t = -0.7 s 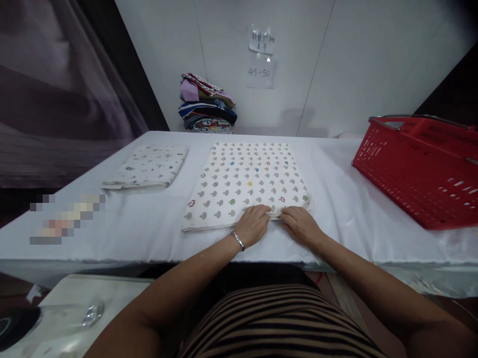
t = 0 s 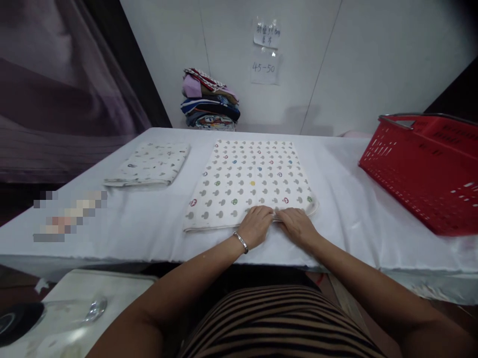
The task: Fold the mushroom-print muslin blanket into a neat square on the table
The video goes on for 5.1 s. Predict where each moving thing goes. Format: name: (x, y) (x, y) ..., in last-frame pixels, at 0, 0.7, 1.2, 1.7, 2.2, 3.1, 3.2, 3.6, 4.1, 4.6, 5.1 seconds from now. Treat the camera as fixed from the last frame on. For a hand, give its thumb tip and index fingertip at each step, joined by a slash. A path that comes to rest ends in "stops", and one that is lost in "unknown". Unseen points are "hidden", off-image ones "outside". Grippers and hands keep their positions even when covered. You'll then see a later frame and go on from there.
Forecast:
left hand: (268, 220)/(272, 222) (244, 226)/(244, 228) (245, 229)/(244, 230) (227, 228)/(229, 231) (225, 234)/(229, 232) (196, 238)/(203, 235) (193, 238)/(197, 234) (185, 238)/(189, 237) (178, 246)/(183, 243) (179, 239)/(180, 234) (172, 241)/(176, 236)
right hand: (280, 222)/(276, 217) (281, 221)/(276, 219) (267, 224)/(260, 220) (267, 223)/(259, 221) (243, 228)/(236, 225) (237, 229)/(227, 225) (235, 229)/(221, 224) (229, 230)/(215, 225) (226, 232)/(214, 230) stops

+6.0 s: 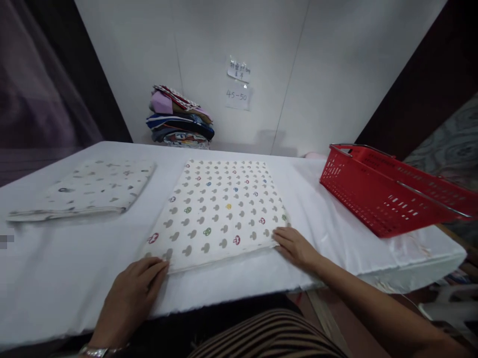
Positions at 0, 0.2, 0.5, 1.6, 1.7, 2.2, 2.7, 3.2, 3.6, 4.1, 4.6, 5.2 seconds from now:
left hand: (166, 271)/(167, 265) (168, 269)/(169, 264) (170, 274)/(173, 265) (133, 283)/(163, 264) (133, 282)/(161, 266) (140, 282)/(160, 262) (189, 226)/(180, 213) (200, 200)/(191, 191) (199, 195)/(192, 186) (202, 181)/(193, 176) (201, 169)/(194, 166) (191, 208)/(188, 199)
right hand: (277, 249)/(270, 238) (287, 249)/(278, 238) (293, 236)/(284, 229) (292, 236)/(277, 234) (293, 236)/(278, 233) (297, 240)/(283, 239) (263, 213)/(263, 202) (254, 195)/(257, 186) (252, 191)/(256, 183) (251, 181)/(254, 176) (253, 168)/(257, 166) (282, 213)/(281, 202)

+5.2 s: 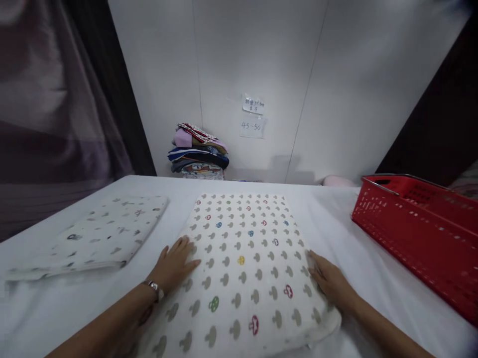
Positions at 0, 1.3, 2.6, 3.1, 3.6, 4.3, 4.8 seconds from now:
mushroom-print muslin blanket: (240, 261) (236, 262) (229, 260) (223, 261) (210, 265) (209, 267) (209, 269)
left hand: (200, 259)/(198, 244) (320, 305)/(317, 303) unknown
right hand: (311, 268)/(308, 249) (291, 215)/(294, 210) (202, 201)/(207, 186) (195, 205)/(205, 189) (199, 211)/(198, 200) (197, 223)/(191, 227) (211, 212)/(207, 203)

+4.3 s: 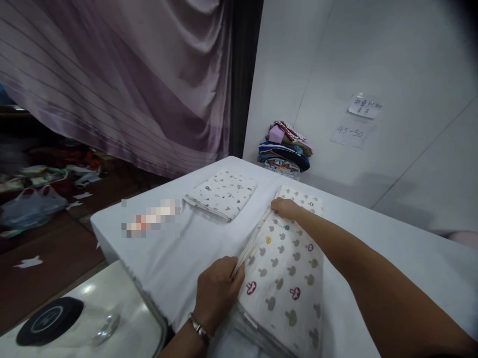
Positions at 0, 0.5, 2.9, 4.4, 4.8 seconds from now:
mushroom-print muslin blanket: (284, 257) (282, 258) (316, 245) (320, 247) (321, 248)
left hand: (238, 266)/(236, 277) (233, 272)/(230, 262) (261, 214)/(254, 210) (329, 277)/(331, 278) (332, 279)/(335, 285)
right hand: (278, 212)/(272, 212) (292, 207)/(290, 198) (430, 297)/(430, 290) (396, 326)/(383, 316) (388, 318)/(376, 314)

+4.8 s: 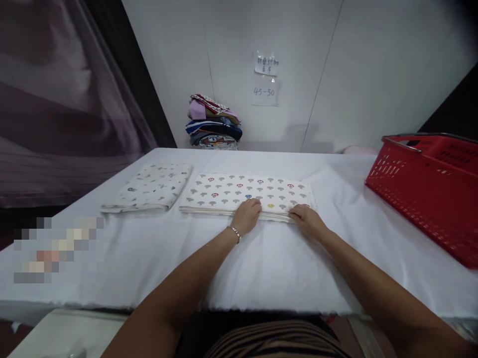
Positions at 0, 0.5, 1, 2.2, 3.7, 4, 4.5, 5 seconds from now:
left hand: (258, 210)/(262, 213) (263, 211)/(264, 213) (264, 211)/(265, 214) (263, 215)/(267, 216) (263, 215)/(268, 218) (268, 216)/(269, 215) stops

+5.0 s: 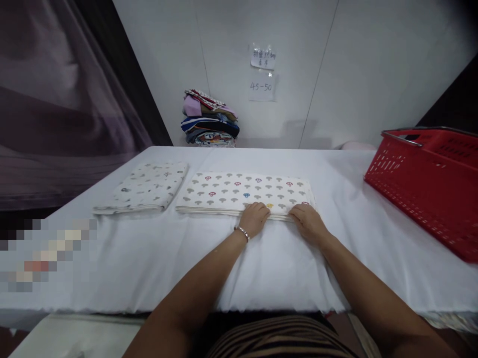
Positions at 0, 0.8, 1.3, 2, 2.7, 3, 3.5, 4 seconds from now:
left hand: (269, 213)/(268, 215) (239, 211)/(242, 210) (232, 209)/(236, 208) (240, 214)/(240, 214) (239, 211)/(241, 212) (239, 211)/(242, 212) (239, 215)/(240, 216) (235, 212)/(236, 215)
right hand: (290, 214)/(287, 216) (289, 219)/(284, 216) (267, 215)/(265, 214) (256, 208)/(253, 210) (255, 209)/(253, 212) (254, 208)/(253, 211) (255, 209)/(252, 208) (259, 209)/(253, 207)

